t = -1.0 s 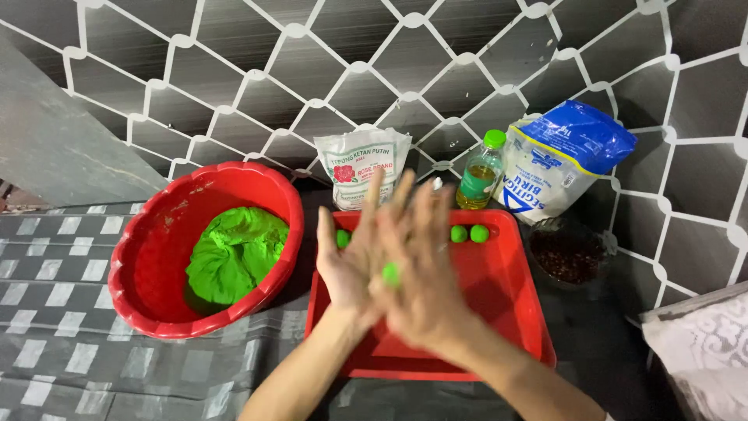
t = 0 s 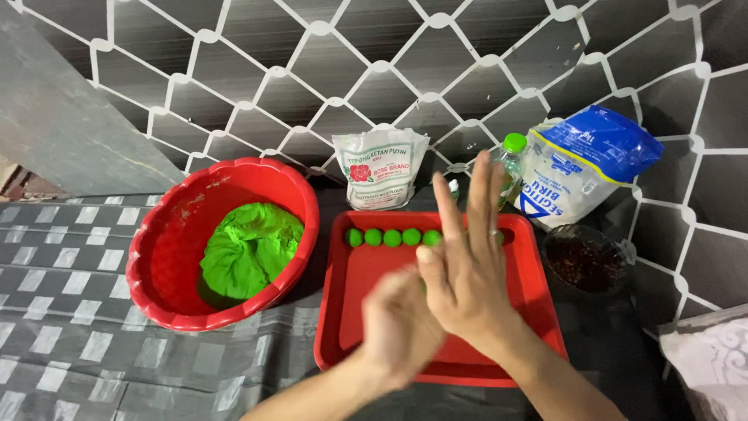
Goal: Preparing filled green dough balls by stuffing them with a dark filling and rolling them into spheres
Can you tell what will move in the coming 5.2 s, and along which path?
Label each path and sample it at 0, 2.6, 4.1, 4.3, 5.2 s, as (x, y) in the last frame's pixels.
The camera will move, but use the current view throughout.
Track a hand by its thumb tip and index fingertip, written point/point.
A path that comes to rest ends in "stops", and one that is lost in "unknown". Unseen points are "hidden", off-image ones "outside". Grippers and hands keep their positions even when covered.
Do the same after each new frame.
left hand: (418, 268)/(438, 272) (392, 252)/(439, 223) (406, 247)/(451, 236) (393, 280)/(414, 241) (414, 269)/(454, 254)
right hand: (418, 259)/(433, 184) (433, 247)/(458, 183) (413, 258)/(435, 187) (386, 295)/(395, 220) (431, 252)/(453, 183)

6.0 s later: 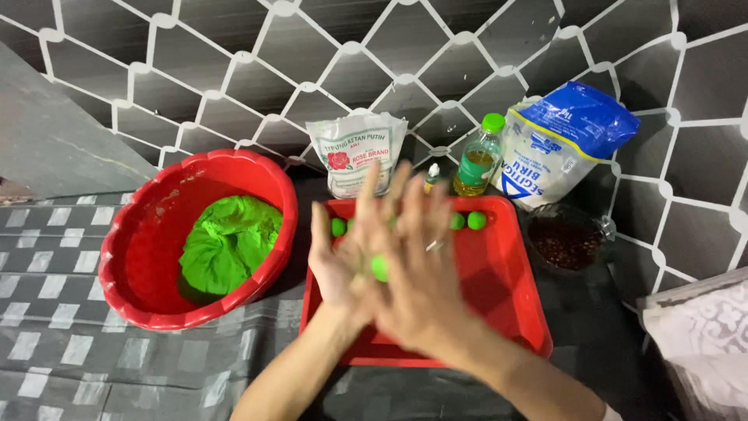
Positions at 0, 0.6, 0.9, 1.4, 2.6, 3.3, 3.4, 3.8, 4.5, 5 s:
small green dough ball: (381, 268) (404, 243) (407, 210) (394, 227) (385, 258) (389, 247) hidden hidden hidden (412, 257)
left hand: (332, 204)/(391, 166) (387, 201)/(435, 177) (364, 183)/(406, 152) (393, 206)/(398, 140) (346, 232)/(378, 182) (356, 221)/(395, 181) (406, 252)/(445, 221) (384, 226)/(429, 205) (363, 213)/(402, 175) (353, 221)/(421, 186)
right hand: (357, 279)/(370, 204) (441, 255)/(442, 167) (554, 173)/(525, 132) (477, 183)/(462, 153) (379, 251)/(392, 169) (389, 239)/(402, 168) (387, 239)/(400, 167) (386, 271)/(384, 194) (364, 272)/(364, 199) (376, 246)/(399, 178)

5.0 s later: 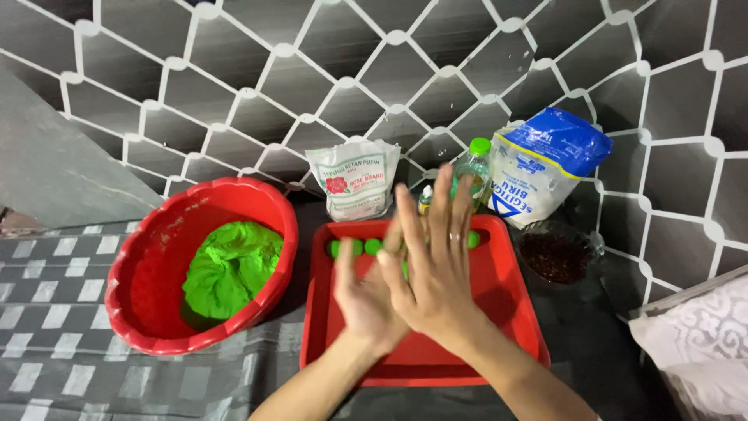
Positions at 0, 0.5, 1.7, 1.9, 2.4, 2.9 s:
small green dough ball: (406, 269) (378, 273) (376, 263) (376, 261) (389, 266) (404, 271)
left hand: (350, 237)/(412, 204) (348, 223)/(391, 192) (369, 236)/(401, 222) (337, 242)/(382, 204) (382, 244)/(425, 224) (376, 244)/(408, 231)
right hand: (371, 259)/(391, 196) (354, 305)/(357, 236) (383, 267)/(398, 192) (372, 284)/(388, 209) (393, 269)/(403, 196) (400, 247)/(419, 179)

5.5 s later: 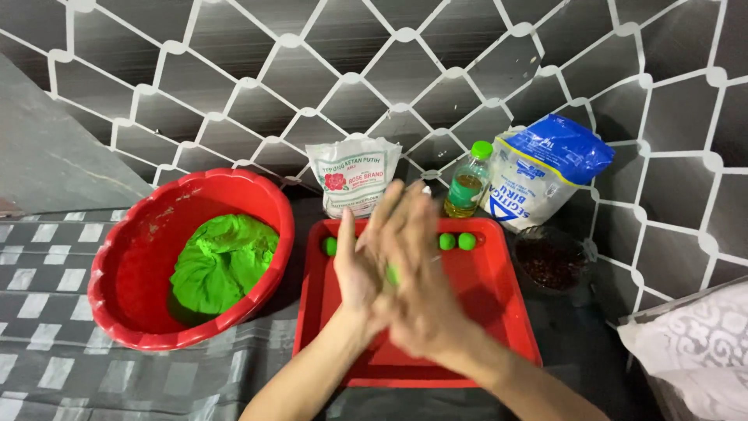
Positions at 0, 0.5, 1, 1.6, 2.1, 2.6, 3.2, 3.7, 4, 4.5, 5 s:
small green dough ball: (392, 275) (399, 273) (407, 272) (394, 276) (417, 266) (378, 273) (387, 269) (392, 267) hidden hidden hidden
left hand: (360, 243)/(404, 213) (389, 244)/(435, 221) (376, 234)/(426, 224) (373, 240)/(427, 220) (394, 266)/(417, 263) (344, 215)/(388, 179) (366, 230)/(429, 209) (356, 227)/(410, 214) (410, 252)/(424, 206) (392, 266)/(444, 248) (367, 243)/(381, 218)
right hand: (388, 263)/(402, 199) (383, 302)/(375, 228) (392, 249)/(395, 183) (363, 316)/(357, 245) (399, 252)/(408, 188) (358, 300)/(381, 217) (401, 250)/(427, 183) (536, 205)/(517, 152) (428, 235)/(431, 191) (394, 252)/(407, 192) (376, 289)/(377, 225)

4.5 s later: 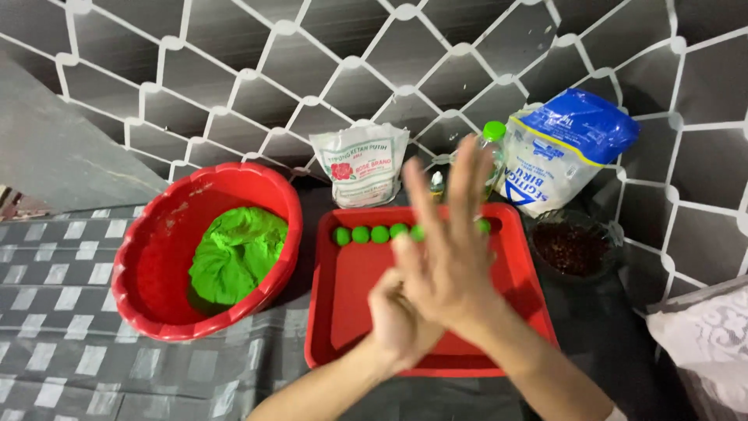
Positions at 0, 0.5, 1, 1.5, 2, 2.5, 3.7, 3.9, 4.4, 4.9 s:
small green dough ball: hidden hidden hidden (399, 264) hidden hidden (420, 278) (442, 258) (397, 261) (372, 263)
left hand: (395, 255)/(450, 234) (368, 231)/(382, 205) (386, 248)/(432, 234) (374, 236)/(406, 213) (364, 270)/(390, 220) (399, 240)/(435, 222) (434, 297)/(434, 202) (449, 285)/(450, 214) (481, 284)/(481, 208) (279, 209)/(262, 165)
right hand: (395, 241)/(404, 178) (375, 280)/(374, 214) (369, 264)/(377, 193) (372, 248)/(388, 178) (353, 280)/(364, 202) (399, 223)/(431, 155) (444, 283)/(426, 233) (488, 218)/(452, 180) (472, 219)/(419, 191) (366, 279)/(357, 269)

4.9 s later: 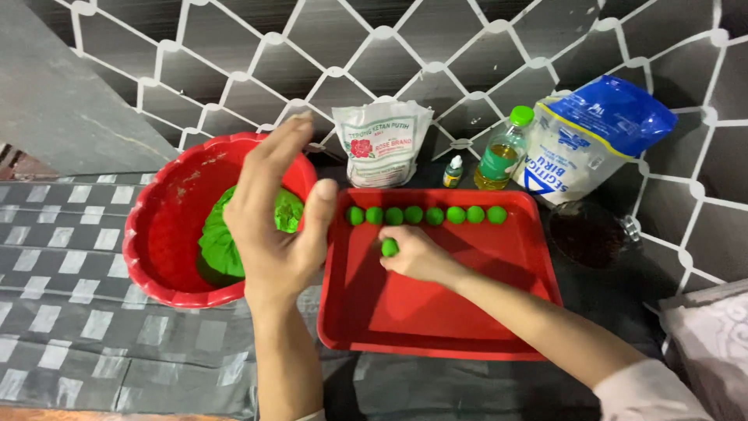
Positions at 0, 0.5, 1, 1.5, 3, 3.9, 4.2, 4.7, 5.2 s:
small green dough ball: (389, 247) (350, 233) stops
left hand: (331, 178)/(314, 131) (315, 180)/(301, 140) (332, 177)/(322, 141) (290, 166)/(288, 169) (248, 204)/(243, 190) (230, 240)/(233, 231) (212, 220)/(212, 212) (212, 208)/(222, 208) (241, 203)/(223, 202)
right hand: (382, 262)/(372, 252) (361, 243)/(360, 220) (359, 242)/(361, 229) (442, 203)/(441, 206) (285, 182)/(265, 175) stops

